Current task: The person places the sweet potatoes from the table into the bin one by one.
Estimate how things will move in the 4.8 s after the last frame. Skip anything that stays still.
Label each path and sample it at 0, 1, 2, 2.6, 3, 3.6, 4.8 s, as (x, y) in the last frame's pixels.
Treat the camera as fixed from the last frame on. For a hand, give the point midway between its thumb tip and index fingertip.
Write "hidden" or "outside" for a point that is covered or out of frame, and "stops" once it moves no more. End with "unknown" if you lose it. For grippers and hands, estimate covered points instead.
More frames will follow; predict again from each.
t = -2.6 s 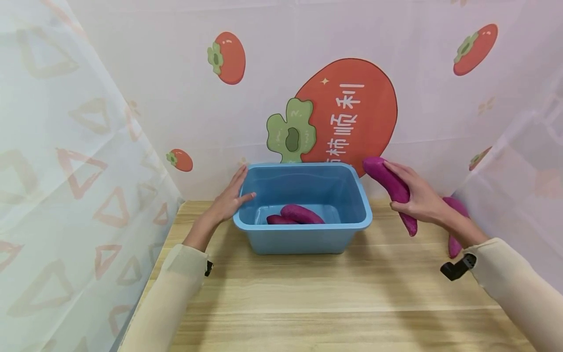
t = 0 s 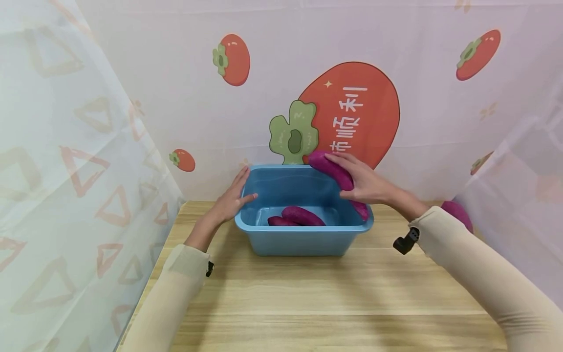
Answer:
purple sweet potato: (342, 179) (321, 212) stops
right hand: (332, 176) (331, 175) (348, 178) (365, 180) (378, 182) (397, 182) (427, 191)

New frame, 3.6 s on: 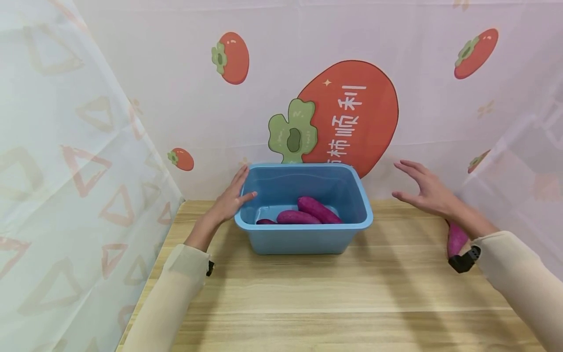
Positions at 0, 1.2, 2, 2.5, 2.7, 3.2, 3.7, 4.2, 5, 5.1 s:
right hand: (396, 180) (425, 189) (440, 198) (443, 205) (446, 206) (449, 211) (449, 217) (453, 221) (447, 224) (446, 224)

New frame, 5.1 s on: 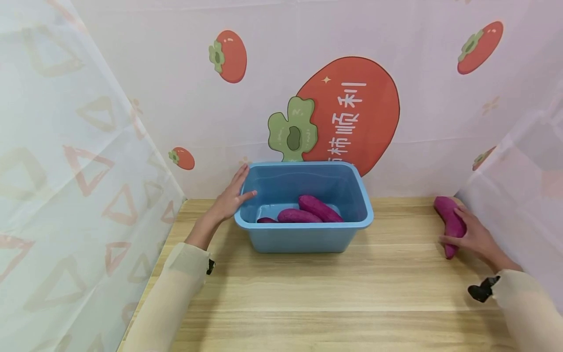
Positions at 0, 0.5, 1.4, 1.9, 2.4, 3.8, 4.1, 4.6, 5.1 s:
purple sweet potato: (454, 225) (451, 225) (446, 222) (445, 222) (438, 216) (430, 208) (428, 205) (426, 199) (424, 193)
right hand: (450, 223) (447, 223) (446, 221) (445, 220) (439, 216) (431, 208) (431, 206) (430, 200) (426, 193)

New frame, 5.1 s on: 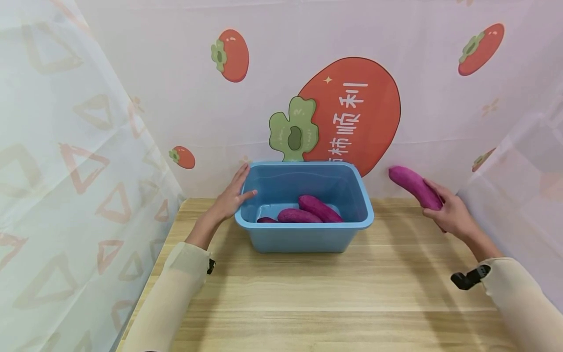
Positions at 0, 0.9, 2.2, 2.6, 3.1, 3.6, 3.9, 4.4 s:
purple sweet potato: (424, 194) (416, 181) (384, 170) (373, 168) (360, 168) (346, 169) (340, 170) hidden
right hand: (426, 194) (418, 183) (388, 172) (376, 171) (363, 172) (350, 172) (343, 173) unknown

